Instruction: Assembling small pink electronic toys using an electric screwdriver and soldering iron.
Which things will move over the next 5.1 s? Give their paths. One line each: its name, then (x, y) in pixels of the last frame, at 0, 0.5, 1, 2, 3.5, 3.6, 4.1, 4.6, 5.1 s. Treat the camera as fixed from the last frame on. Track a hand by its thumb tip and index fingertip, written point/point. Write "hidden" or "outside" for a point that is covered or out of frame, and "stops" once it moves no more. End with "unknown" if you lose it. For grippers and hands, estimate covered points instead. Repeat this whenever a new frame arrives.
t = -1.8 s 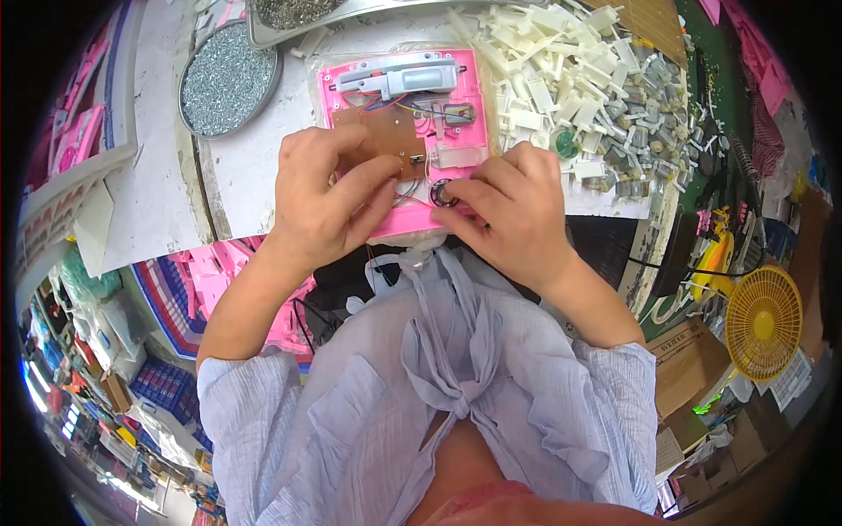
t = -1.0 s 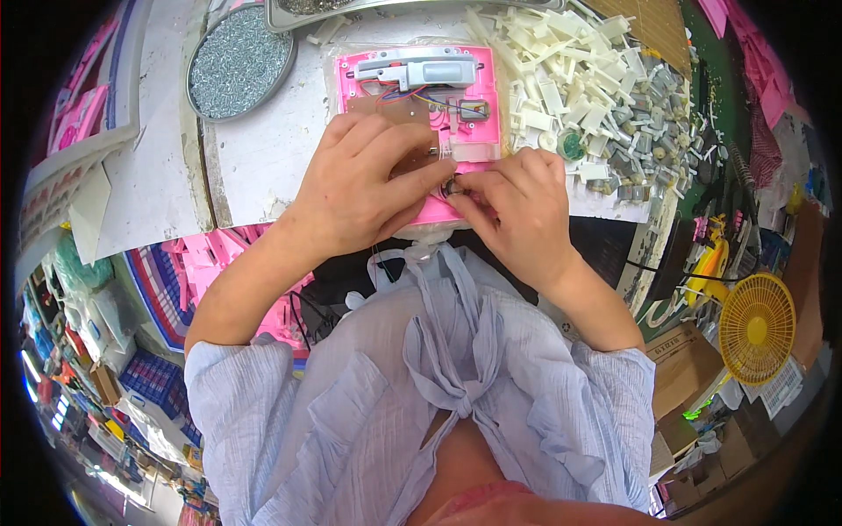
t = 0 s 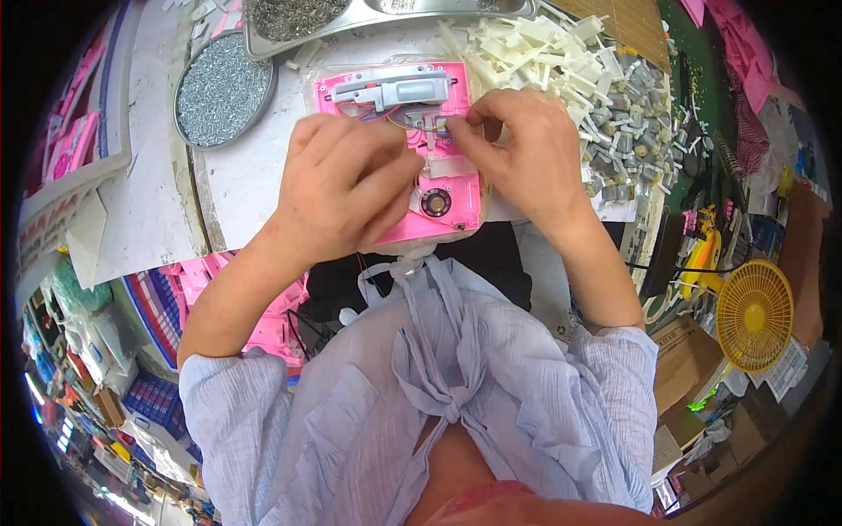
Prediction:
pink plastic back cover: hidden hidden hidden (730, 36) (403, 150) stops
left hand: (394, 180)/(426, 156) (415, 147)/(437, 118) (413, 119)/(421, 98) (427, 104)/(436, 69) (368, 212)/(323, 150) (369, 214)/(329, 157) (235, 107)/(229, 108) (228, 98)/(221, 102) (302, 116)/(293, 111)
right hand: (457, 127)/(477, 123) (463, 125)/(476, 127) (508, 129)/(511, 110) (767, 77)/(758, 71) (461, 204)/(448, 134) (456, 202)/(440, 135) (388, 117)/(381, 97) (241, 72)/(250, 60) (247, 60)/(254, 50)

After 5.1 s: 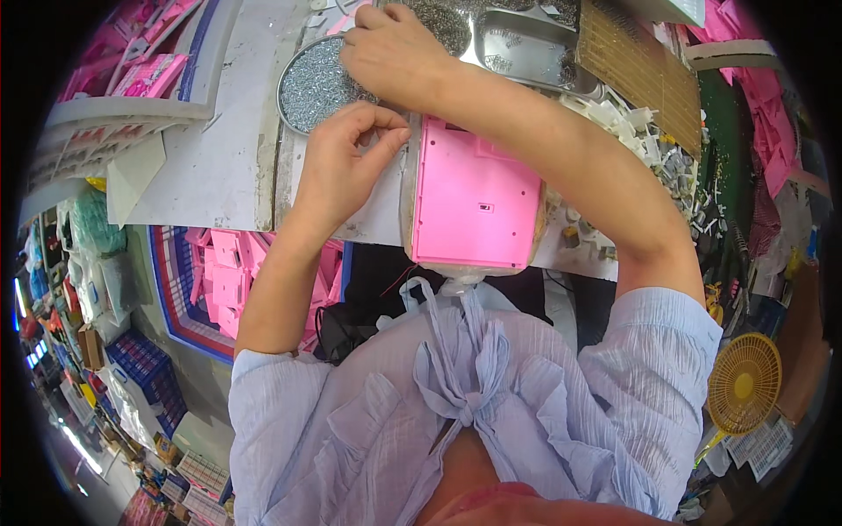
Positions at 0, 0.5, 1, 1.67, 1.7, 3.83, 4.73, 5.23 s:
grey electric screwdriver: hidden hidden hidden hidden hidden hidden (660, 228) (675, 318)
left hand: (403, 137)/(395, 130) (427, 147)/(423, 141) (451, 166)/(454, 157) (460, 168)/(467, 151) (421, 141)/(421, 125) (479, 224)/(484, 211) (376, 119)/(364, 93) (326, 76)/(315, 80)
right hand: (358, 69)/(364, 62) (546, 134)/(549, 125) (542, 136)/(539, 120) (578, 162)/(574, 141) (570, 153)/(565, 134) outside (641, 230)/(611, 172) (614, 326)/(620, 281)

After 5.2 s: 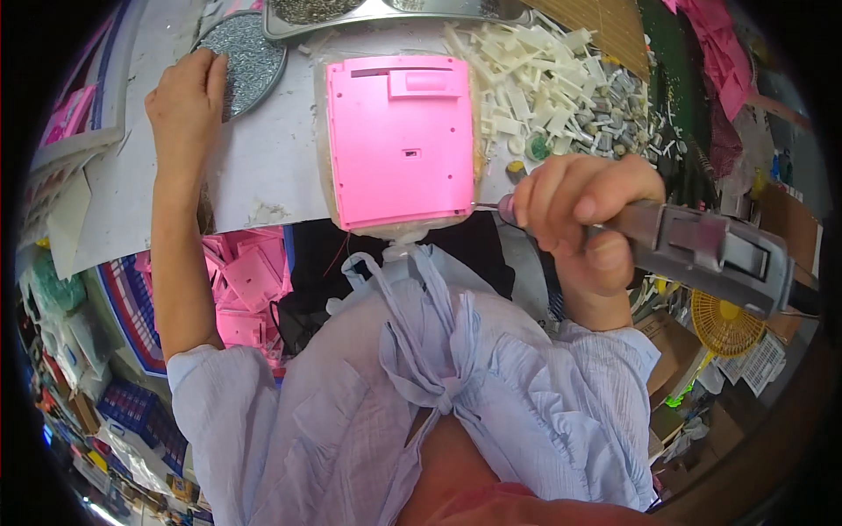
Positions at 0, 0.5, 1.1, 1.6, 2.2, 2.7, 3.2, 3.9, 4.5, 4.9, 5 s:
grey electric screwdriver: (664, 243) (605, 320) (653, 164) (631, 18) (647, 54) outside outside outside (344, 101) (419, 201) (401, 204)
left hand: (226, 57)/(218, 64) (403, 177)/(393, 172) (405, 179)/(391, 177) (403, 186)/(389, 185) (402, 171)/(398, 156) (310, 109)/(299, 80) (258, 74)/(246, 80) (321, 130)/(313, 121) (241, 80)/(228, 76) (240, 68)/(227, 76) (254, 83)/(240, 83)
right hand: (589, 262)/(586, 206) (494, 303)/(522, 268) (515, 197)/(538, 162) (527, 6)/(534, 22) (748, 188)/(609, 45) outside (296, 6)/(332, 8) outside/(273, 9) (278, 203)/(299, 121) (280, 254)/(311, 205) (274, 262)/(307, 208)

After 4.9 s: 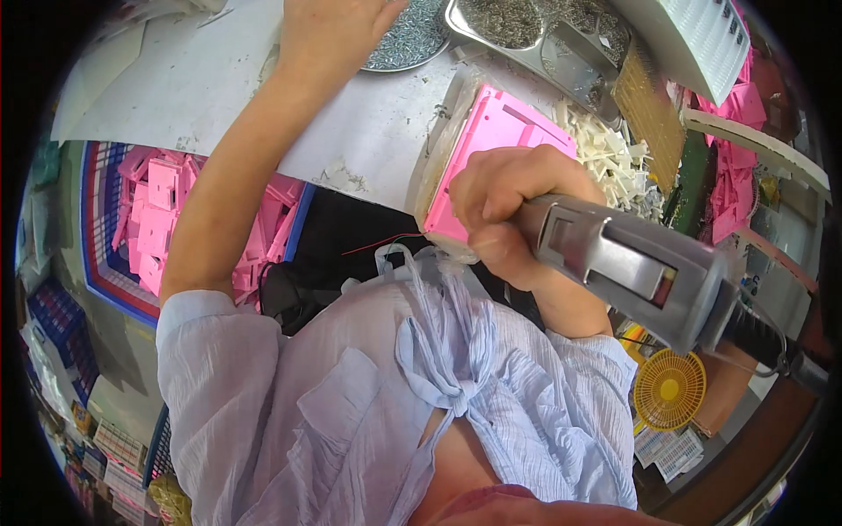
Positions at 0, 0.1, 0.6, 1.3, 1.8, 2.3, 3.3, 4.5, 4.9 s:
pink plastic back cover: (493, 134) (493, 134) (493, 134) (493, 134) (493, 134) (493, 134) (162, 264) hidden hidden
grey electric screwdriver: (612, 260) (607, 259) (667, 275) (566, 342) (692, 256) (690, 299) (739, 199) (714, 28) (714, 28)
pink toy housing with circuit board: hidden hidden hidden hidden hidden hidden hidden (510, 47) (507, 175)
left hand: (380, 25)/(362, 23) (388, 48)/(376, 39) (447, 207)/(449, 194) (420, 230)/(470, 196) (485, 215)/(523, 193) (482, 212)/(519, 192) (164, 244)/(148, 253) (410, 112)/(441, 83) (409, 226)/(442, 211)
right hand: (453, 240)/(492, 211) (454, 246)/(492, 213) (668, 365)/(620, 252) (453, 318)/(480, 275) (668, 228)/(660, 208) (674, 284)/(650, 246) (730, 184)/(732, 161) (623, 130)/(543, 90) (542, 211)/(551, 169)

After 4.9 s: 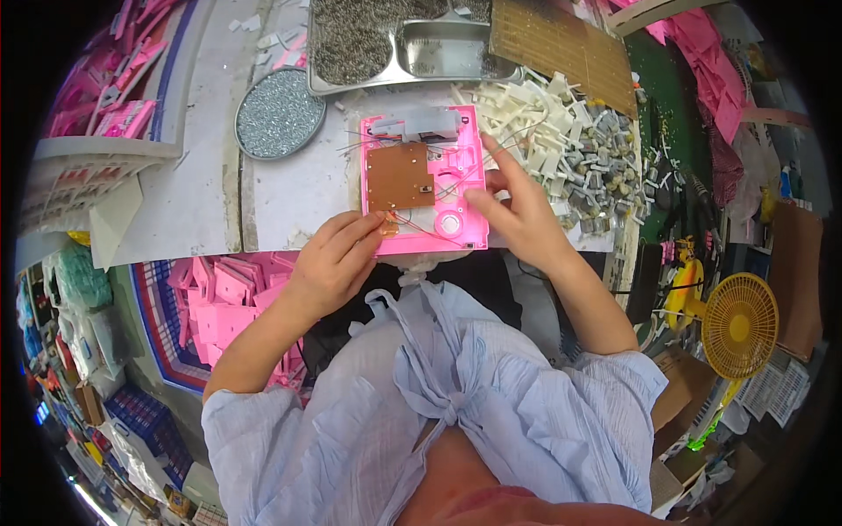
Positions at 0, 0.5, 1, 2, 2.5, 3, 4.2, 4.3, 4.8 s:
left hand: (369, 257)/(380, 234) (379, 257)/(381, 236) (416, 289)/(429, 269) (379, 267)/(379, 253) (380, 270)/(380, 255) (383, 268)/(381, 256) (381, 272)/(380, 261) (380, 274)/(380, 263) (380, 281)/(378, 269)
right hand: (467, 195)/(470, 152) (457, 190)/(460, 166) (442, 278)/(436, 242) (461, 169)/(463, 158) (438, 168)/(438, 159) (454, 188)/(438, 165) (483, 208)/(458, 183) (550, 141)/(533, 125) unknown

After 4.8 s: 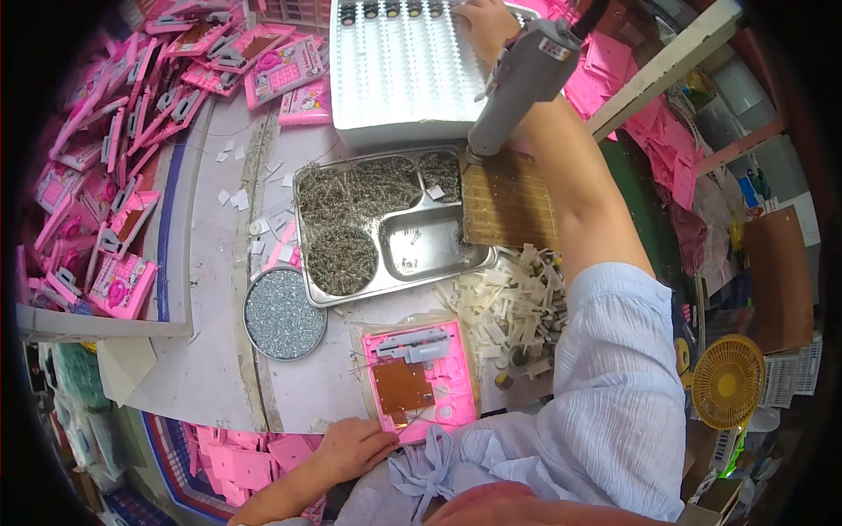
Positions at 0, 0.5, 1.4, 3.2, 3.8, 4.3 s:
white plastic lever piece: hidden hidden hidden (472, 291) (463, 363) (456, 415)
left hand: (396, 449)/(393, 441) (391, 447)/(389, 440) (393, 441)/(392, 434) (431, 292)/(434, 304) (396, 221)/(398, 239) (429, 421)/(433, 402)
right hand: (462, 15)/(464, 9) (543, 88)/(539, 74) (457, 411)/(452, 405) (445, 301)/(441, 293) (440, 249)/(444, 232) (477, 416)/(457, 402)

